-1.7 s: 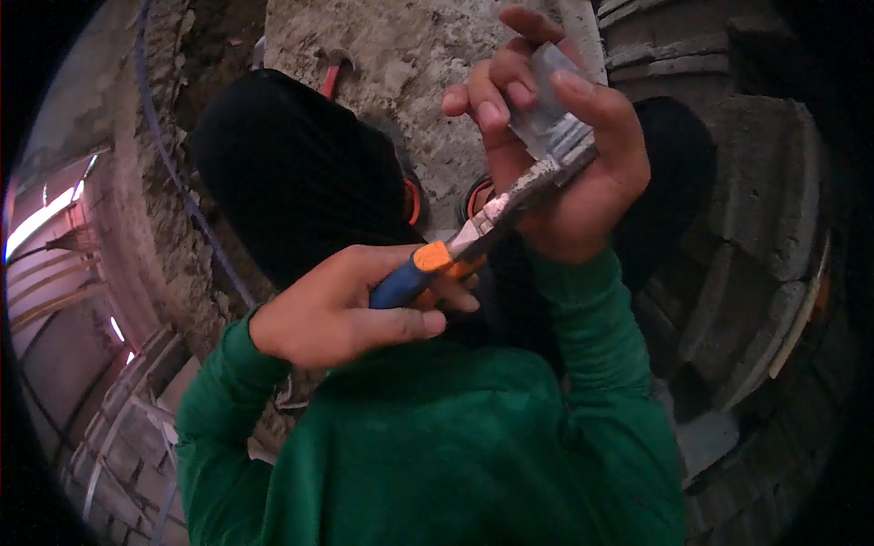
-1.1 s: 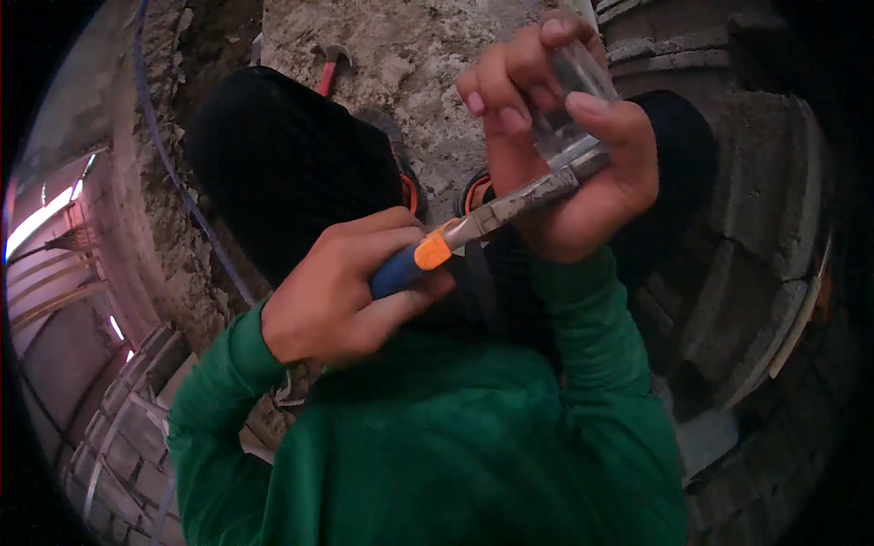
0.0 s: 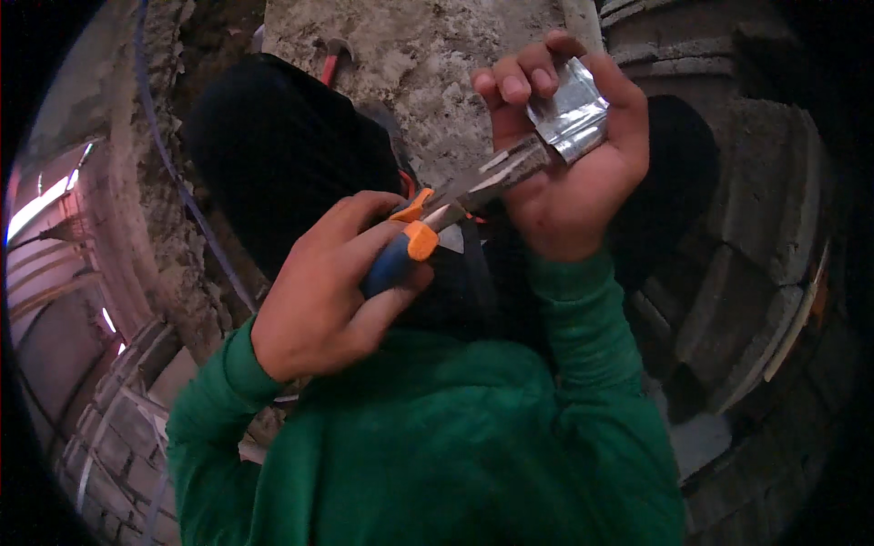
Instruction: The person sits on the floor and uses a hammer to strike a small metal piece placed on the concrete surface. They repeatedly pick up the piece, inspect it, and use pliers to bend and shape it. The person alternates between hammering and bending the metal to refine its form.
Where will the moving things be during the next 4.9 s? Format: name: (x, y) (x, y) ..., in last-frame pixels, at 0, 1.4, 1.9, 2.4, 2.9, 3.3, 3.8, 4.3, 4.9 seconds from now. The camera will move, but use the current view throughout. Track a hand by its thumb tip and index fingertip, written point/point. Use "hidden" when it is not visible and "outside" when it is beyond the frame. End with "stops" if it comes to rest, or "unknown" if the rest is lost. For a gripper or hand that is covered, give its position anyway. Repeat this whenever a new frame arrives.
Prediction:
pliers with blue and orange handles: (437, 221) (467, 213) (480, 255) (476, 243) (466, 205) (448, 195) (462, 208) (507, 213) (504, 166)
small sheet metal piece with rolled edge: (568, 112) (598, 118) (634, 130) (625, 139) (626, 138) (605, 65) (672, 109) (665, 89) (626, 76)
left hand: (412, 286)/(422, 241) (400, 271)/(424, 213) (428, 330)/(458, 277) (434, 290)/(440, 251) (402, 241)/(422, 202) (421, 263)/(430, 231) (440, 269)/(457, 228) (493, 294)/(492, 267) (490, 243)/(488, 219)
right hand: (623, 71)/(562, 40) (694, 101)/(619, 46) (743, 145)/(649, 23) (690, 140)/(629, 36) (687, 146)/(653, 53) (739, 162)/outside (756, 246)/(623, 16) (753, 148)/(636, 25) (691, 84)/(606, 44)

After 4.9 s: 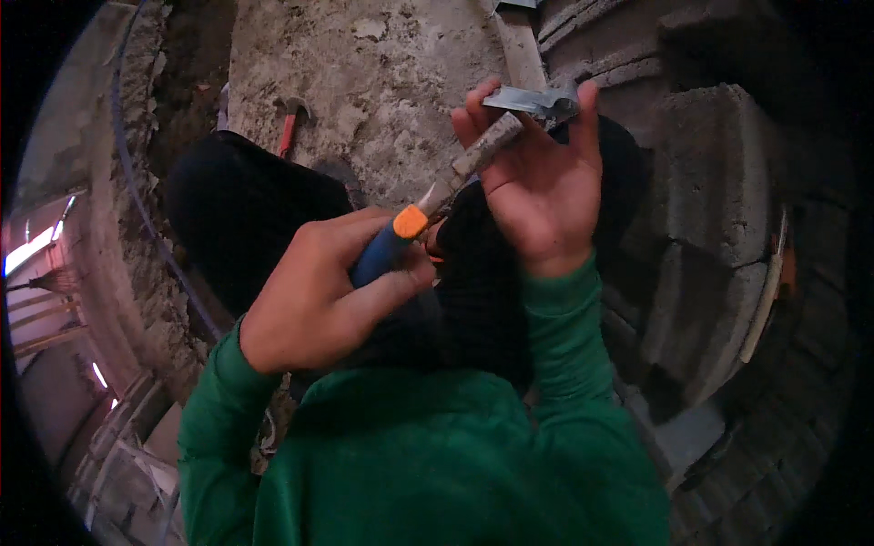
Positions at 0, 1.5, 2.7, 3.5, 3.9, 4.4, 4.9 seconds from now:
pliers with blue and orange handles: (423, 212) (421, 220) (385, 200) (417, 206) (350, 222) (353, 218) (400, 245)
small sheet metal piece with rolled edge: (533, 104) (595, 136) (573, 162) (568, 116) (568, 86) (514, 96) (496, 113)
left hand: (417, 281)/(417, 259) (379, 271)/(377, 222) (328, 206)/(341, 139) (371, 257)/(372, 210) (325, 275)/(323, 248) (358, 299)/(364, 287) (369, 374)/(423, 314)
right hand: (601, 94)/(507, 78) (610, 210)/(597, 68) (547, 266)/(603, 82) (597, 175)/(572, 60) (626, 95)/(536, 52) (588, 87)/(463, 66) (580, 100)/(447, 78)

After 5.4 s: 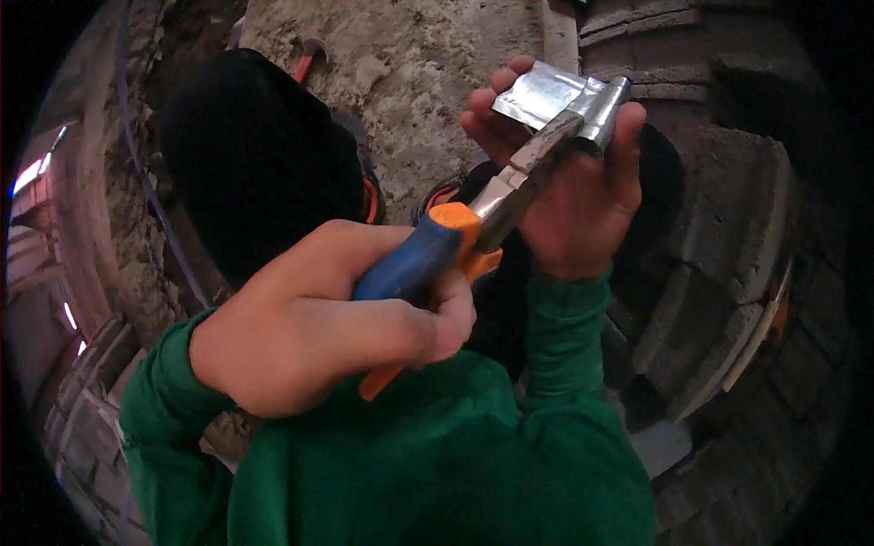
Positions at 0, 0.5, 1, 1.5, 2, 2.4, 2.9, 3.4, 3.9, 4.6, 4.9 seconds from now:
pliers with blue and orange handles: (467, 229) (482, 217) (483, 248) (441, 206) (426, 178) (424, 162) (402, 102) (512, 76) (514, 175) outside outside
small sheet metal piece with rolled edge: (565, 105) (580, 107) (592, 112) (588, 99) (581, 107) (586, 105) (598, 40) (628, 2) (567, 150) hidden outside
left hand: (440, 361)/(448, 345) (481, 324)/(448, 317) (467, 347)/(472, 315) (417, 257)/(424, 221) (414, 208)/(412, 177) (401, 200)/(399, 165) (386, 138)/(382, 56) (461, 137)/(460, 81) (530, 160)/(538, 104) outside outside
right hand: (653, 115)/(515, 59) (682, 133)/(534, 52) (702, 146)/(551, 45) (607, 145)/(618, 91) (596, 132)/(604, 119) (587, 151)/(609, 120) (605, 82)/(611, 69) (469, 108)/(477, 58) (439, 172)/(547, 69) unknown

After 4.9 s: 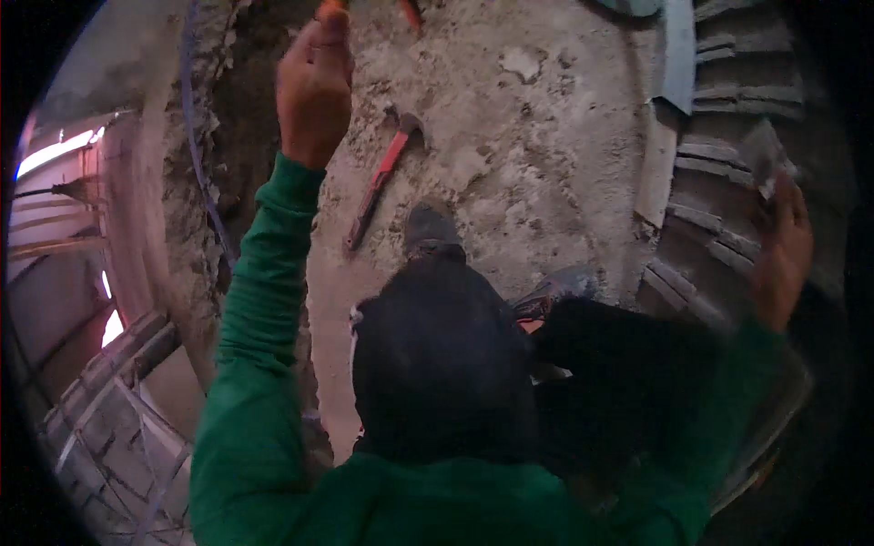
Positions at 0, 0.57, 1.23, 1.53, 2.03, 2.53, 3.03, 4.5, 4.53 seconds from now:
pliers with blue and orange handles: (362, 11) (392, 40) (359, 71) (602, 401) (623, 315) (616, 305) (571, 305) (597, 326) (597, 333)
small sheet metal piece with rolled edge: (769, 157) (733, 122) (792, 138) (781, 225) (784, 266) (782, 303) (700, 201) (720, 225) (722, 233)
left hand: (358, 28)/(361, 42) (394, 48)/(395, 67) (311, 300)/(384, 239) (576, 479)/(604, 361) (589, 375)/(582, 330) (601, 354)/(585, 301) (567, 342)/(570, 312) (574, 377)/(565, 343) (583, 380)/(578, 344)
right hand: (784, 184)/(777, 162) (756, 160)/(742, 135) (813, 193)/(790, 165) (796, 245)/(783, 248) (786, 306)/(770, 274) (772, 341)/(745, 311) (724, 475)/(753, 449) (791, 400)/(800, 392) (792, 398)/(800, 392)

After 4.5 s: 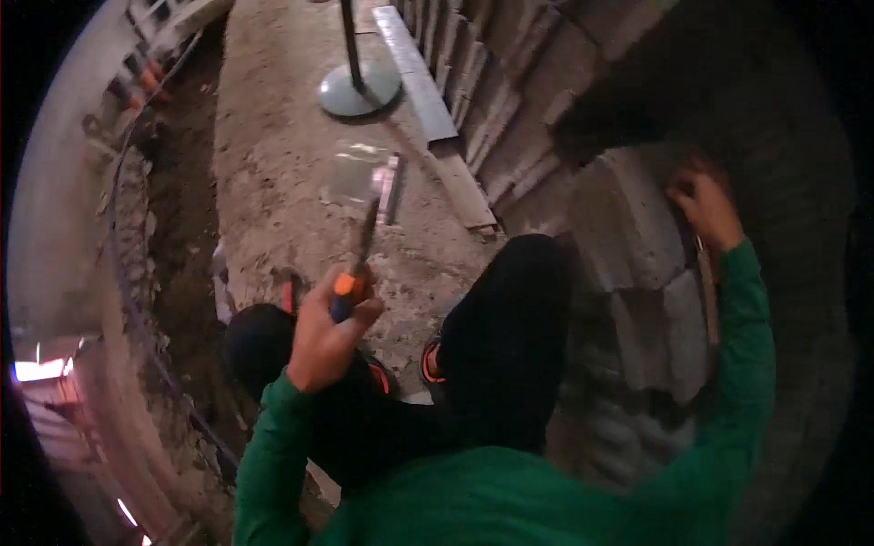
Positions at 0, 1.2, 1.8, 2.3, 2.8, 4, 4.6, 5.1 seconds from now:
pliers with blue and orange handles: (352, 277) (364, 289) (396, 313) (399, 328) (397, 325) (397, 301) (369, 298) (366, 319)
small sheet metal piece with rolled edge: (365, 182) (388, 198) (456, 236) (468, 252) (460, 243) (442, 232) (422, 232) (416, 239)
short dark metal rod: hidden (493, 195) (525, 227) (511, 259) (482, 250) (463, 249) (436, 256) (434, 257)
left hand: (366, 306)/(358, 294) (381, 327)/(370, 303) (391, 346)/(384, 304) (394, 359)/(392, 316) (396, 366)/(396, 332) (385, 338)/(375, 305) (361, 331)/(347, 305) (364, 360)/(356, 338)
right hand: (670, 186)/(676, 175) (494, 196)/(471, 164) (550, 231)/(477, 175) (533, 266)/(441, 215) (487, 241)/(459, 206) (485, 218)/(467, 216) (447, 238)/(442, 228) (449, 240)/(442, 231)

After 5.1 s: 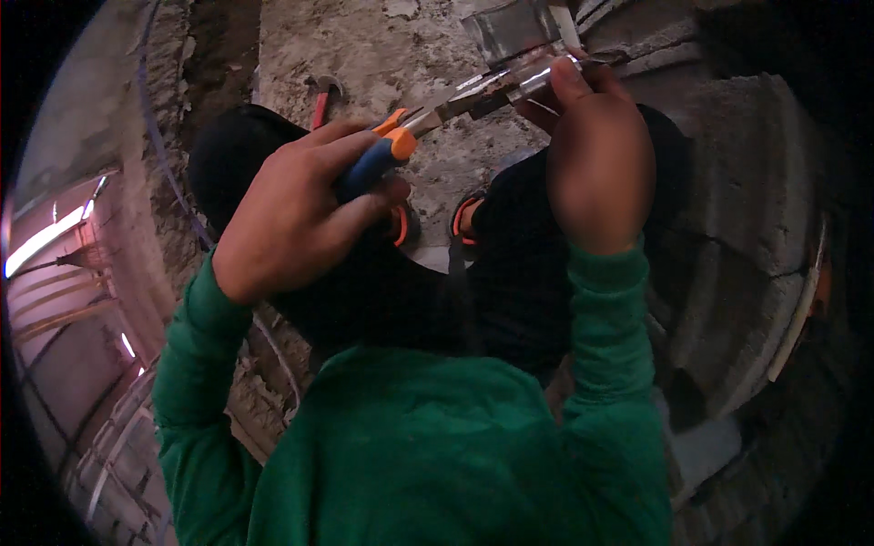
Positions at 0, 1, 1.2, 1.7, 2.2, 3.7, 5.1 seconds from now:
pliers with blue and orange handles: (410, 132) (439, 158) (440, 114) (426, 92) (449, 105) (343, 5) (401, 71)
small sheet metal piece with rolled edge: (523, 49) (510, 59) (485, 15) (441, 9) (478, 24) outside (363, 60)
short dark metal rod: (541, 83) (531, 88) (513, 33) (465, 17) (505, 33) hidden (369, 50)
left hand: (387, 191)/(386, 157) (428, 194)/(420, 177) (439, 163)/(429, 143) (426, 143)/(415, 123) (448, 165)/(432, 129) (334, 32)/(343, 27) (326, 144)/(308, 150)
right hand: (572, 68)/(564, 56) (557, 63)/(546, 55) (504, 75)/(480, 77) (435, 105)/(423, 113) outside (387, 94)/(373, 45) (402, 76)/(431, 83)

